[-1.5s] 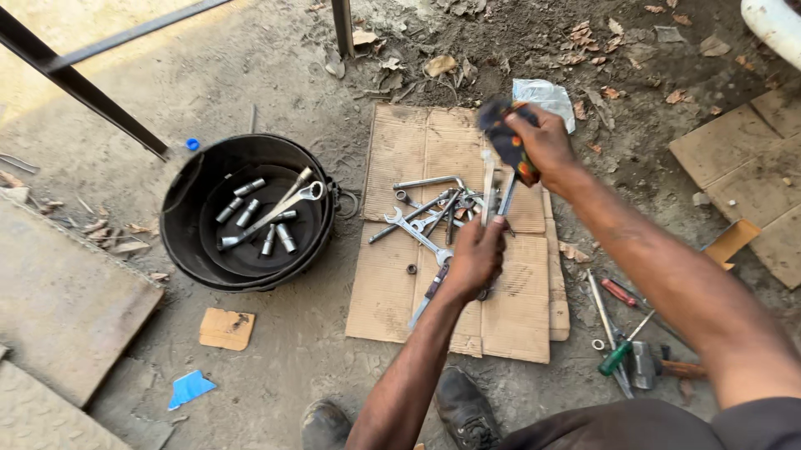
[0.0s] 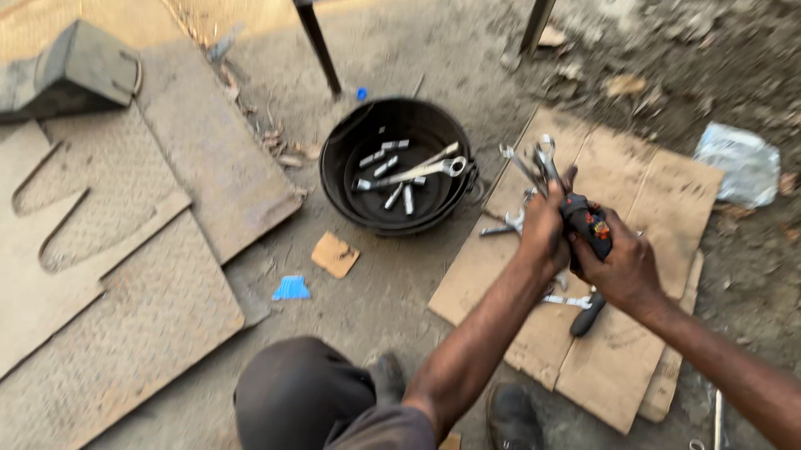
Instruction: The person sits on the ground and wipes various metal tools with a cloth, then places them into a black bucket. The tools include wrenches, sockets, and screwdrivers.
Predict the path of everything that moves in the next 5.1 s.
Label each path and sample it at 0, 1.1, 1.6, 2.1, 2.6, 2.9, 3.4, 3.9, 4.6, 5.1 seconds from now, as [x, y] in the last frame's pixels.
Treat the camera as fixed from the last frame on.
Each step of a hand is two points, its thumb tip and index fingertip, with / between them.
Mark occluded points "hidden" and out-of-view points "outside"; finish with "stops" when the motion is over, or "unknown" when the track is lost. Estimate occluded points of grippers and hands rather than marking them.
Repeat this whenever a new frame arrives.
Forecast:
dark cloth with orange floral print: [586, 228] [721, 243] [754, 264] [744, 270] [714, 274] [701, 275] [637, 297] [647, 311] [620, 226] [631, 247]
bunch of slim steel wrenches: [541, 181] [399, 206] [407, 208] stops
long steel ring wrenches: hidden [565, 228] [565, 228] [565, 228] [569, 235] [575, 245] [573, 257] [597, 250] [627, 184] [643, 207]
left hand: [551, 177]/[572, 172] [479, 175]/[458, 168] [609, 284]/[626, 265] [611, 278]/[611, 273] [606, 282]/[604, 275] [602, 285]/[609, 285] [588, 291]/[580, 292] [587, 264]/[610, 268] [627, 193]/[628, 180] [645, 197]/[644, 193]
right hand: [575, 237]/[591, 207] [718, 224]/[717, 225] [757, 247]/[749, 250] [748, 252]/[733, 254] [719, 255]/[703, 261] [705, 255]/[692, 264] [633, 280]/[626, 293] [644, 292]/[634, 301] [647, 203]/[618, 197] [628, 220]/[613, 216]

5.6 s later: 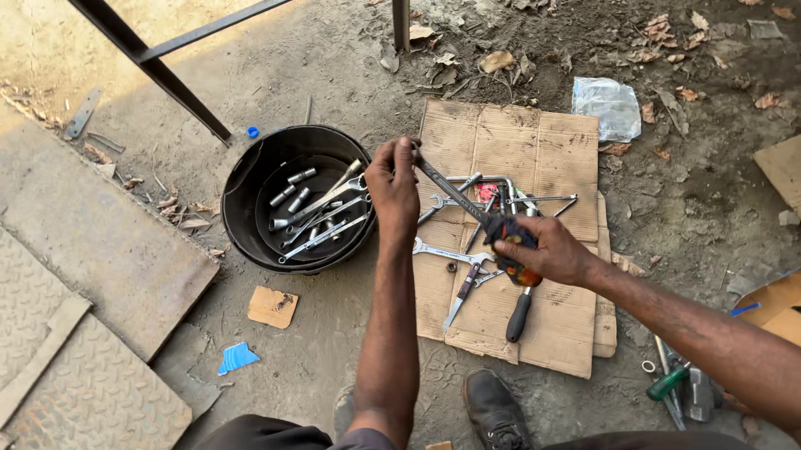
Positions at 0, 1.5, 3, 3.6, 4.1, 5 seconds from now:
dark cloth with orange floral print: [513, 247] [553, 210] [544, 185] [532, 179] [544, 169] [734, 200]
long steel ring wrenches: [453, 194] [327, 198] [329, 218] stops
left hand: [402, 140]/[416, 146] [326, 179]/[332, 169] [514, 173]/[532, 176] [515, 167]/[516, 164] [569, 192]/[548, 166] [504, 226]/[498, 228]
right hand: [501, 247]/[501, 244] [556, 188]/[549, 188] [541, 185]/[527, 191] [547, 179]/[540, 173] [557, 149]/[542, 155] [745, 167]/[733, 178]

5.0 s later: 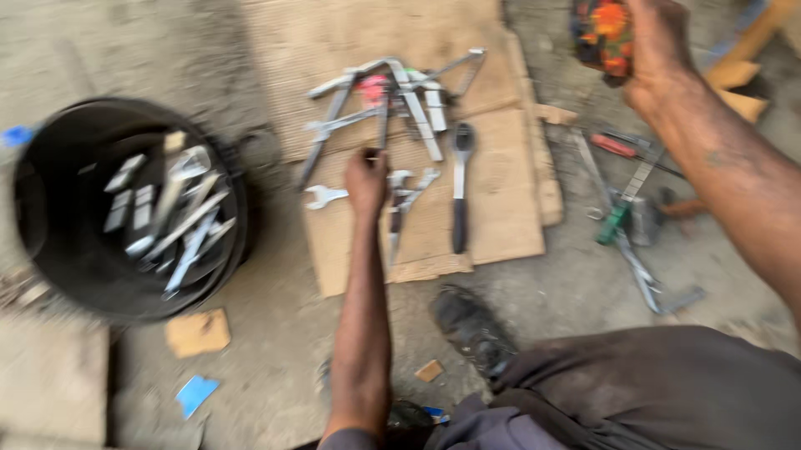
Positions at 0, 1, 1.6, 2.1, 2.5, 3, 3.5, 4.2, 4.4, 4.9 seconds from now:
dark cloth with orange floral print: [603, 35] [610, 228] [588, 238] [587, 135] [397, 168] [212, 153] [182, 137] [146, 30] [128, 91] [130, 4]
steel ring spanner: [626, 250] [618, 238] [595, 254] [527, 199] [333, 227] [65, 268] [77, 296] [106, 366] outside [99, 314]
slim steel combination wrench: [453, 65] [453, 65] [453, 65] [370, 100] [326, 160] [95, 230] [129, 232] [195, 235] [131, 285] [181, 217]
left hand: [370, 153]/[366, 154] [428, 151]/[423, 157] [397, 117]/[395, 110] [387, 119]/[377, 115] [360, 123]/[378, 125] [232, 174]/[260, 182] [296, 176]/[302, 160] [314, 186]/[331, 187] [258, 187]/[254, 173] [267, 161]/[297, 152]
right hand: outside/[598, 1] [583, 211]/[590, 196] [576, 228]/[583, 221] [542, 163]/[539, 148] [381, 167]/[392, 152] [123, 112]/[124, 68] [191, 194]/[182, 61] [117, 30]/[103, 8] [78, 91]/[109, 89] [75, 7]/outside

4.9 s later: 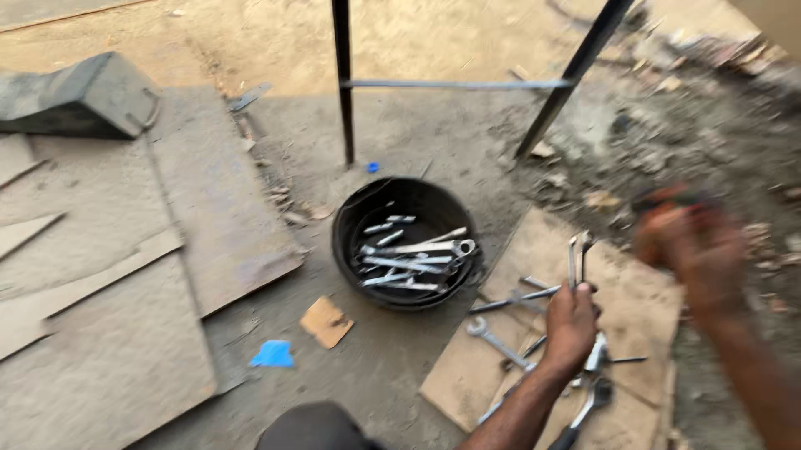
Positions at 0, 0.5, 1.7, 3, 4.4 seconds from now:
dark cloth with orange floral print: [670, 219] [610, 241] [621, 300] [678, 318] [652, 288]
steel ring spanner: [584, 269] [600, 298] [439, 263] hidden hidden
slim steel combination wrench: [573, 269] [594, 298] [443, 260] hidden hidden
large open-end wrench: [506, 350] [506, 350] [506, 350] [510, 331] [554, 278]
medium open-end wrench: [515, 300] [515, 300] [515, 300] [515, 300] [560, 293]
left hand: [584, 283]/[592, 293] [603, 289]/[596, 286] [415, 248]/[419, 240] [499, 327]/[507, 316] [553, 294]/[547, 303]
right hand: [659, 210]/[653, 202] [596, 223]/[597, 236] [611, 279]/[605, 289] [676, 302]/[673, 307] [650, 279]/[647, 279]

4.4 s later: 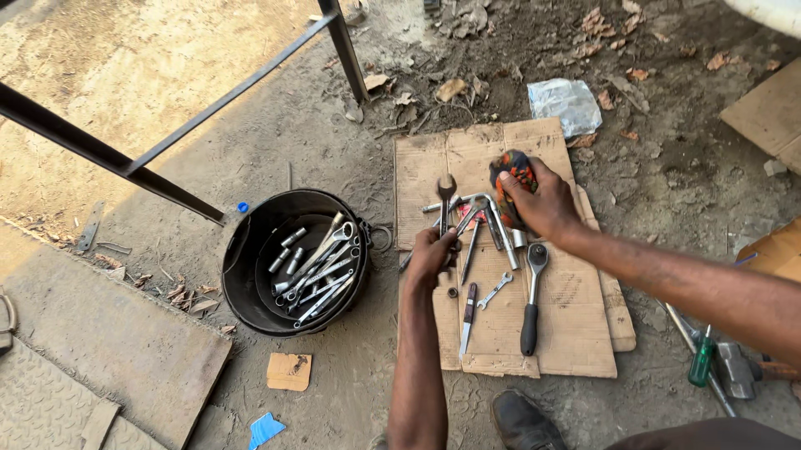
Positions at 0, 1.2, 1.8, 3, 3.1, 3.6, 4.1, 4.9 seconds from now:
dark cloth with orange floral print: [512, 184] [469, 163] [442, 237] [466, 238] [474, 249] [424, 206] [453, 224] [517, 271]
large open-end wrench: [444, 219] [455, 236] [405, 239] [305, 293] stops
medium open-end wrench: [461, 225] [462, 235] [392, 241] [288, 292] [288, 292] hidden hidden hidden
left hand: [454, 231]/[457, 240] [465, 233]/[466, 243] [399, 225]/[407, 225] [395, 207]/[379, 205] [416, 215]/[412, 207] [425, 209]/[427, 202] [435, 209]/[441, 204] [513, 244]/[521, 253]
right hand: [502, 180]/[508, 175] [458, 147]/[455, 147] [435, 244]/[439, 235] [466, 210]/[457, 229] [463, 208]/[454, 229] [447, 211]/[426, 213] [461, 221]/[458, 216] [629, 305]/[630, 302]

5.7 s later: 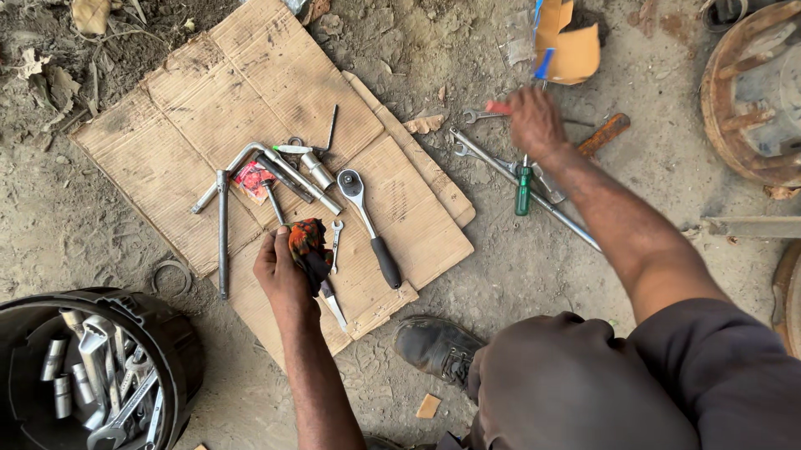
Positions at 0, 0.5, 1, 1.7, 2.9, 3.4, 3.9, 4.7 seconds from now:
dark cloth with orange floral print: [309, 252] [308, 248] [305, 250] [297, 250] [239, 273] [306, 250] [273, 249] [215, 299]
red-handled screwdriver: [526, 114] [540, 102] [532, 104] [532, 104] [532, 104] [532, 104] [532, 104] hidden
pair of short open-end wrenches: [491, 138] [491, 138] [488, 141] [476, 167] [407, 222] outside outside outside
left hand: [279, 229]/[299, 229] [278, 227]/[297, 227] [274, 229]/[292, 228] [263, 231]/[284, 228] [185, 270]/[224, 244] [310, 242]/[306, 245] [277, 250]/[253, 241] [165, 292]/[183, 275]
right hand: [519, 129]/[516, 97] [493, 120]/[490, 102] [491, 134]/[495, 122] [483, 162]/[487, 152] [452, 148]/[458, 131] [337, 270]/[331, 277] [305, 248]/[293, 250] outside/[104, 441]

